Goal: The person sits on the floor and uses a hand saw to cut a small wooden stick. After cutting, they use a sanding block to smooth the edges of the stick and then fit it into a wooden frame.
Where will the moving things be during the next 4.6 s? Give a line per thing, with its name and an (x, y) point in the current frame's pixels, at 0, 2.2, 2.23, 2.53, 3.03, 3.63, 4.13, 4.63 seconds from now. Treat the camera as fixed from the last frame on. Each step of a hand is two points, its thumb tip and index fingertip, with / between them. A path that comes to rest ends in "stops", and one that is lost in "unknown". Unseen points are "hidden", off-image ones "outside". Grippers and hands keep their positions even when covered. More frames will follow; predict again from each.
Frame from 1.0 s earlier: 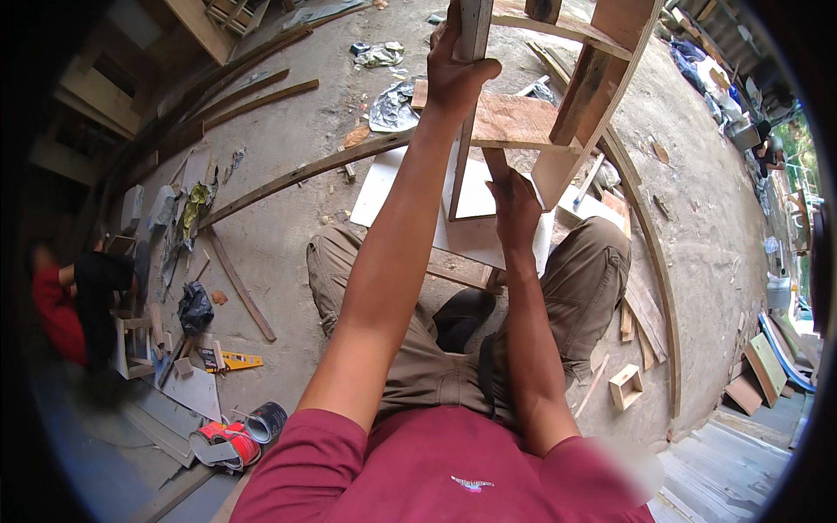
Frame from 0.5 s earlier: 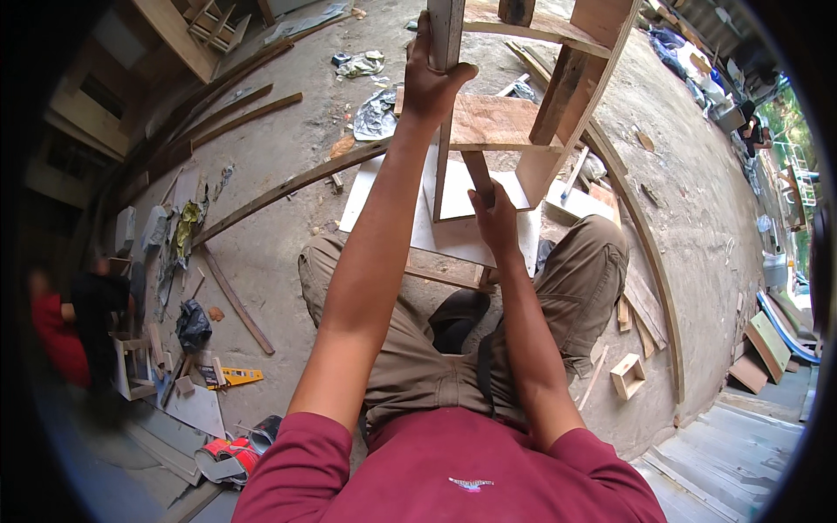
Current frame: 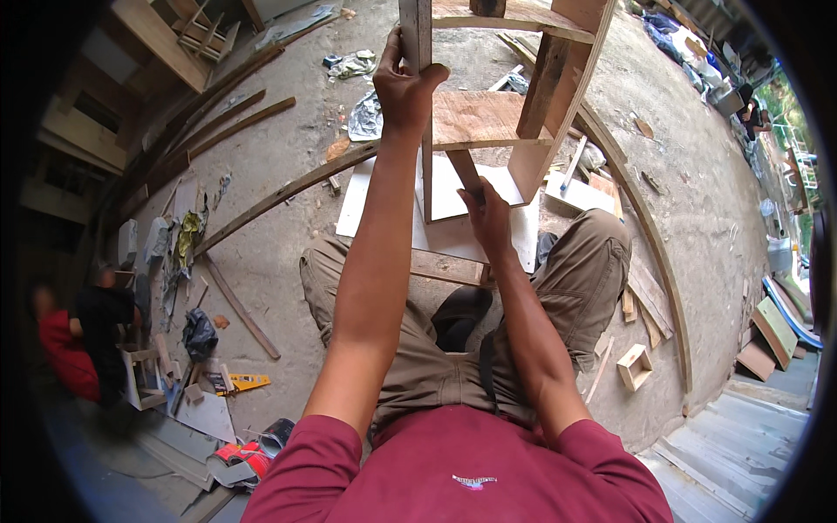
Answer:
short wooden stick: (467, 175) (445, 176) (443, 176) (448, 174) (448, 177) (447, 179) (446, 181) (444, 187)
right hand: (462, 191)/(471, 181) (463, 168)/(432, 187) (463, 167)/(431, 187) (469, 167)/(433, 187) (468, 169)/(433, 192) (468, 171)/(433, 195) (466, 174)/(431, 195) (460, 184)/(441, 187)

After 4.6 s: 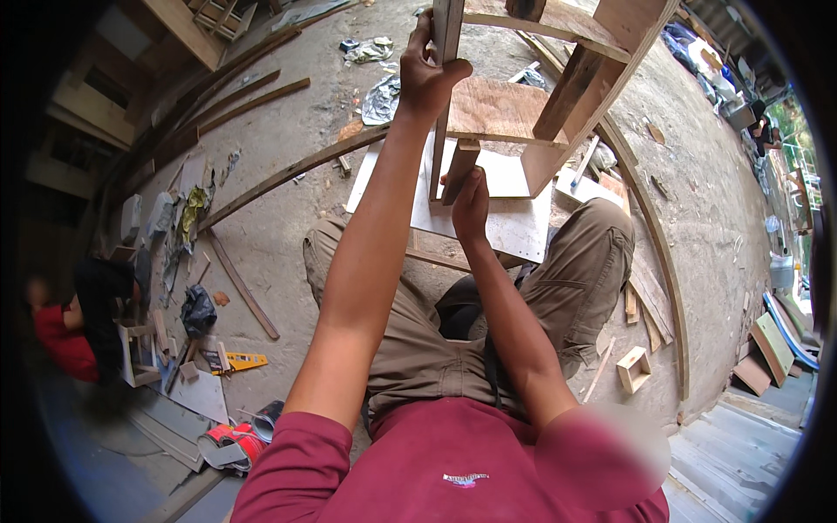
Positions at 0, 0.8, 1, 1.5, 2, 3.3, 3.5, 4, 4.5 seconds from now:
short wooden stick: (459, 171) (457, 174) (462, 172) (459, 172) (456, 155) (562, 228) (564, 239) (556, 224) (558, 236)
wooden shelf frame: (513, 94) (513, 98) (512, 99) (512, 98) (506, 81) (530, 96) stops
left hand: (467, 66)/(434, 12) (471, 75)/(440, 15) (469, 76)/(435, 16) (469, 68)/(433, 12) (465, 41)/(441, 5) (504, 234)/(500, 193) (555, 256)/(557, 240) (559, 233)/(554, 232) (560, 248)/(555, 238)
right hand: (475, 170)/(455, 172) (465, 174)/(457, 173) (469, 171)/(460, 167) (472, 164)/(461, 159) (467, 144)/(457, 141) (567, 205)/(553, 203) (567, 210)/(561, 215) (572, 266)/(580, 279) (568, 280)/(571, 289)

